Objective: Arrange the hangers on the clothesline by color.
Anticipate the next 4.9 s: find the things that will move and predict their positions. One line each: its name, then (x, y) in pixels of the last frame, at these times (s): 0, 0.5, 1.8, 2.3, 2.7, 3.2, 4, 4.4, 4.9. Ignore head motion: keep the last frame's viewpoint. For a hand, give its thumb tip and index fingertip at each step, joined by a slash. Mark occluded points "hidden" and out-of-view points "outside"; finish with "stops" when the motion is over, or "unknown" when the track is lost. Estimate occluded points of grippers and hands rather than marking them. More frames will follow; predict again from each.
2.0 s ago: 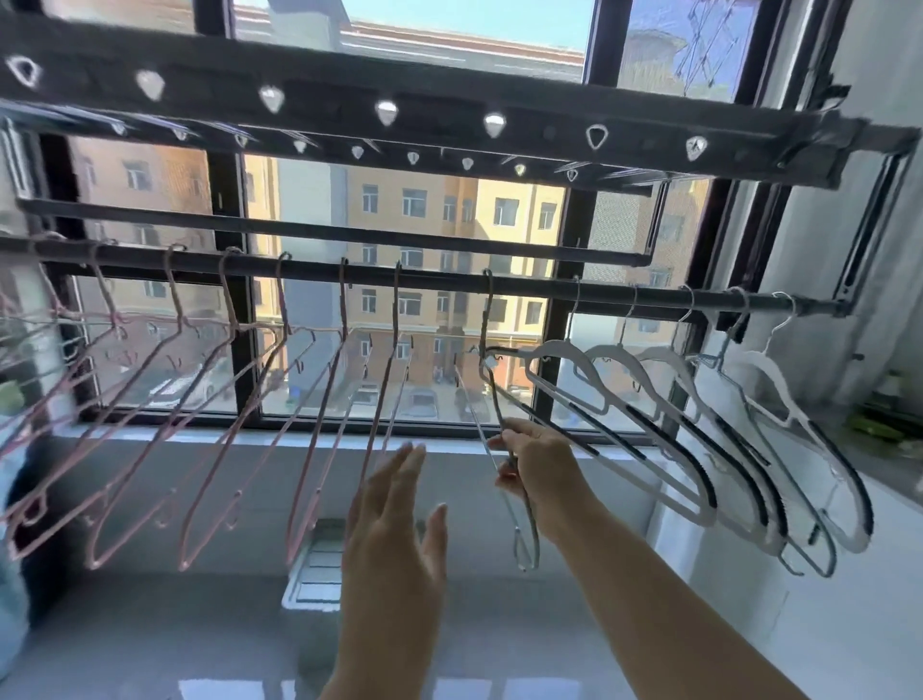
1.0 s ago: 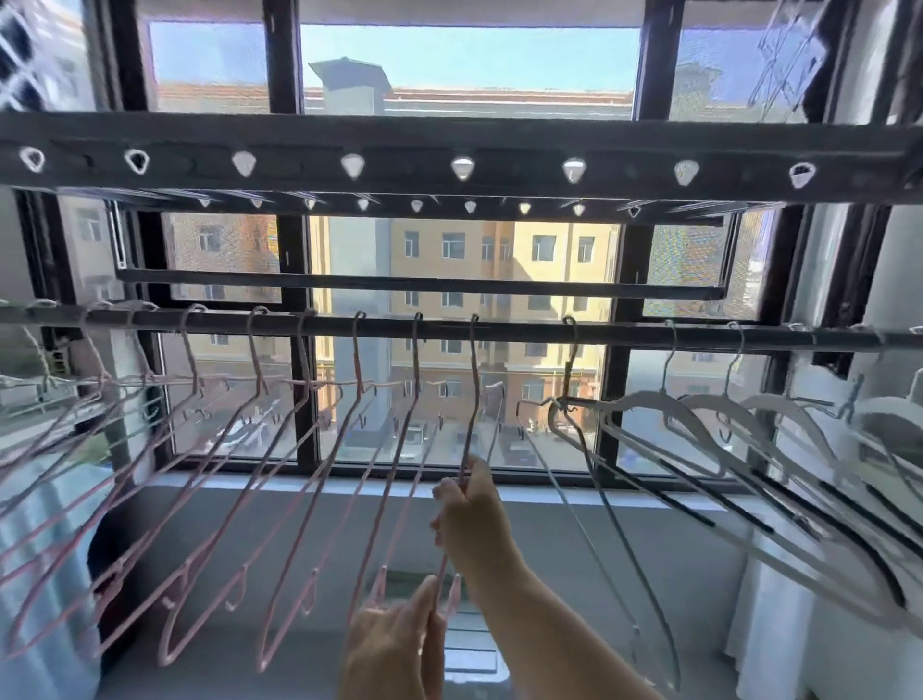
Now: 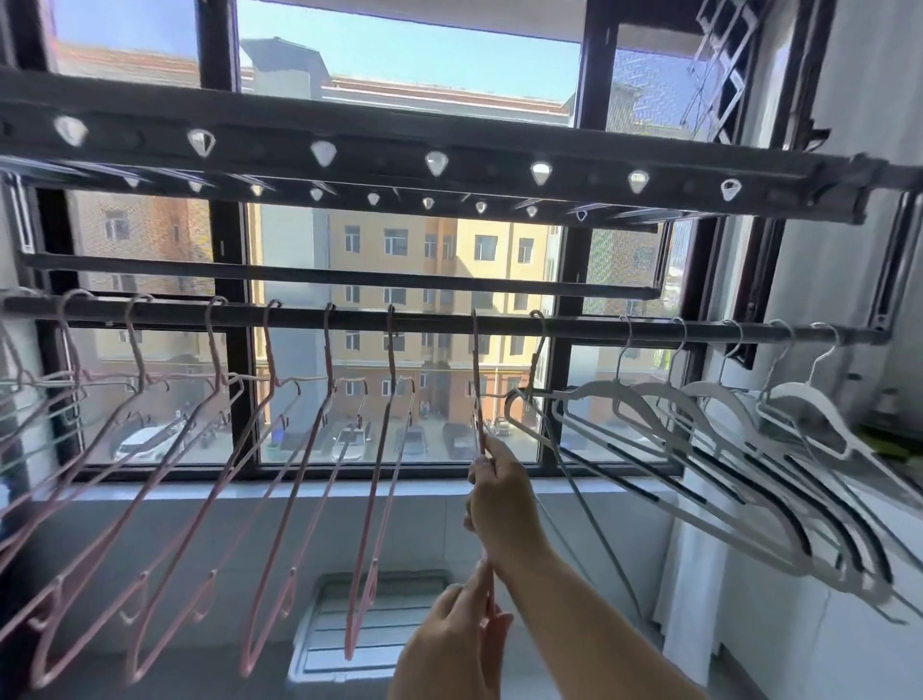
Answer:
pink wire hanger: (482, 476) (471, 497) (482, 494) stops
pink wire hanger: (375, 483) (375, 483) (399, 479) (404, 476) (401, 484) stops
pink wire hanger: (296, 498) (296, 498) (296, 498) (296, 498) (296, 498) (299, 492) (324, 492) (322, 480) (322, 480)
left hand: (515, 672)/(510, 583) (498, 637)/(480, 539) (418, 652)/(422, 579) (422, 636)/(427, 565) (298, 598)/(302, 550) (286, 644)/(276, 574) (322, 648)/(316, 566) (313, 688)/(278, 589) (157, 680)/(132, 584)
right hand: (477, 456)/(470, 426) (467, 473)/(474, 443) (400, 486)/(389, 455) (404, 485)/(396, 456) (331, 464)/(356, 407) (290, 487)/(302, 451) (314, 483)/(315, 451) (273, 471)/(316, 418) (187, 495)/(235, 462)

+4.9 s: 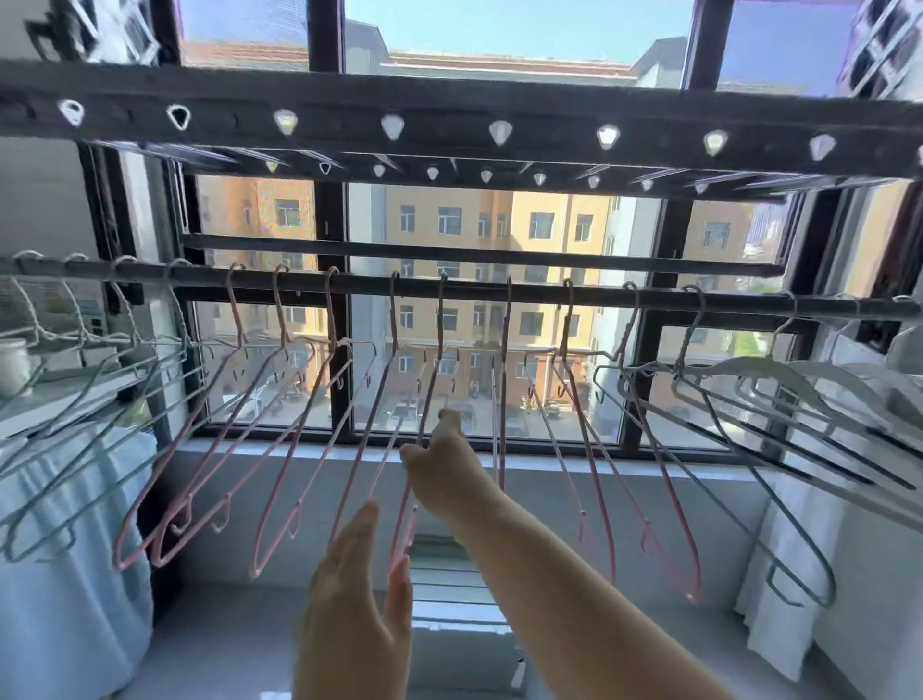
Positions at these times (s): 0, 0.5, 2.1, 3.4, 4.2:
pink wire hanger: (421, 447) (436, 450) (459, 435) stops
pink wire hanger: (368, 447) (368, 447) (384, 429) (395, 434) (395, 434)
pink wire hanger: (300, 445) (300, 445) (300, 445) (326, 430) (335, 431)
left hand: (412, 590)/(387, 511) (431, 605)/(436, 541) (376, 621)/(382, 545) (315, 600)/(297, 527) (308, 578)/(309, 526)
right hand: (410, 442)/(433, 418) (430, 463)/(434, 409) (372, 453)/(383, 403) (306, 460)/(314, 432) (329, 453)/(330, 414)

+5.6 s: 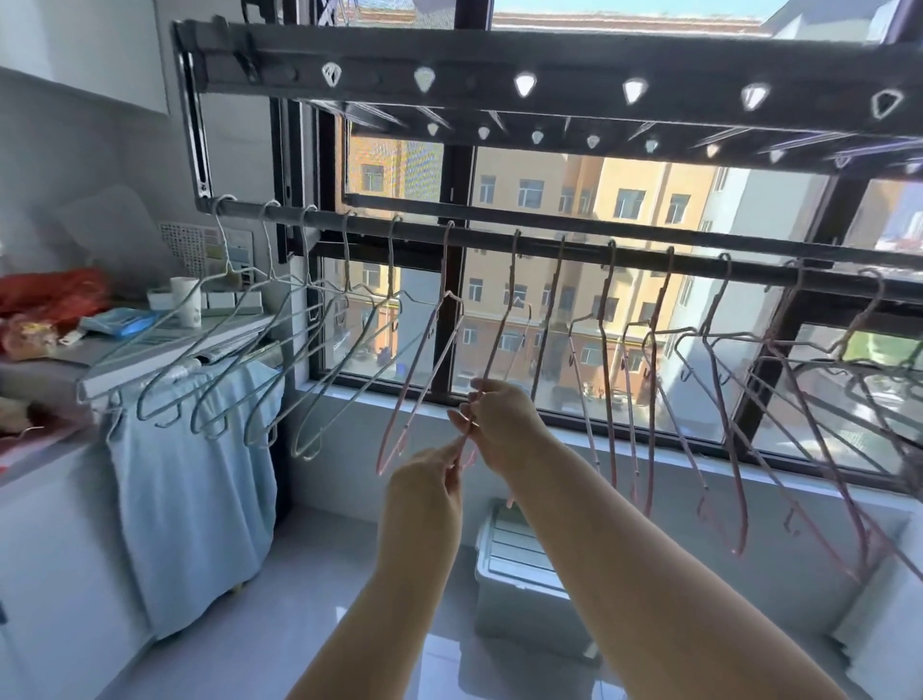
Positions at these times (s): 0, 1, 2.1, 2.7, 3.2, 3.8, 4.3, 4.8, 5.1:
pink wire hanger: (487, 378) (506, 390) (466, 378) stops
pink wire hanger: (421, 372) (440, 376) (397, 374) (420, 375) (395, 362) stops
left hand: (462, 459)/(469, 426) (420, 474)/(416, 433) (355, 448)/(375, 448) (385, 448)/(408, 428) (329, 418)/(323, 394) (320, 429)/(334, 395) (338, 428)/(355, 402) (268, 415)/(260, 377) (264, 422)/(276, 390)
right hand: (470, 411)/(463, 385) (480, 446)/(488, 407) (375, 419)/(401, 379) (399, 412)/(424, 374) (390, 382)/(421, 349) (337, 384)/(362, 350) (357, 389)/(354, 363) (285, 346)/(318, 316) (285, 367)/(305, 356)

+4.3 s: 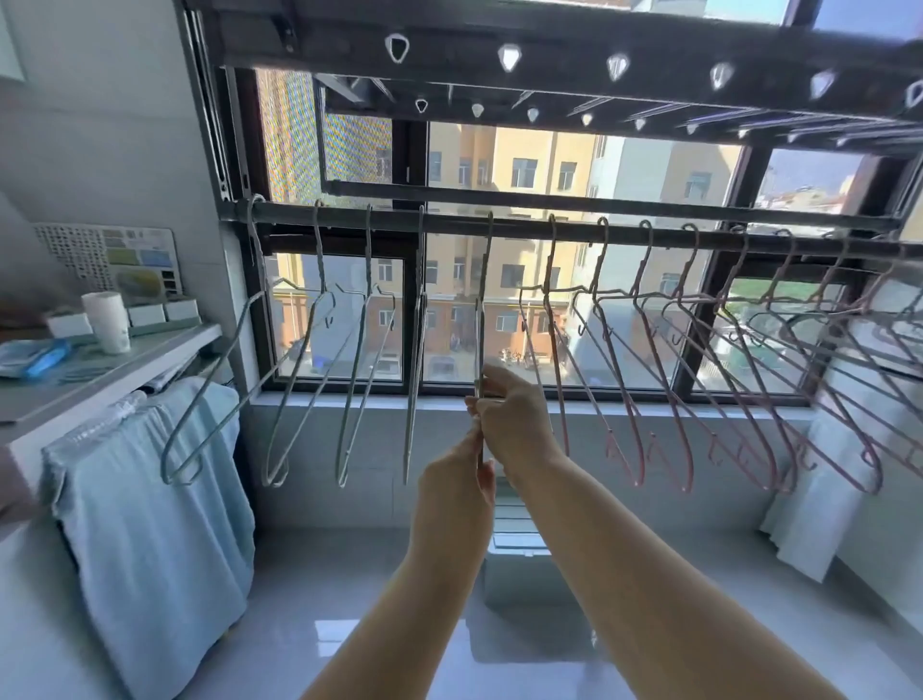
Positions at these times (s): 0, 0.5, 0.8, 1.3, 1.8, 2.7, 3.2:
green wire hanger: (414, 372) (414, 372) (405, 373) (412, 365) (401, 341) stops
green wire hanger: (359, 375) (359, 375) (359, 375) (359, 375) (359, 375) (361, 366) (340, 370)
left hand: (486, 452)/(494, 420) (418, 453)/(397, 412) (408, 462)/(412, 424) (419, 454)/(430, 435) (349, 451)/(326, 410) (364, 442)/(369, 419) (339, 466)/(324, 425)
right hand: (479, 406)/(464, 377) (405, 371)/(421, 332) (398, 395)/(401, 378) (413, 397)/(407, 359) (352, 371)/(364, 331) (353, 383)/(362, 358) (354, 394)/(370, 362)

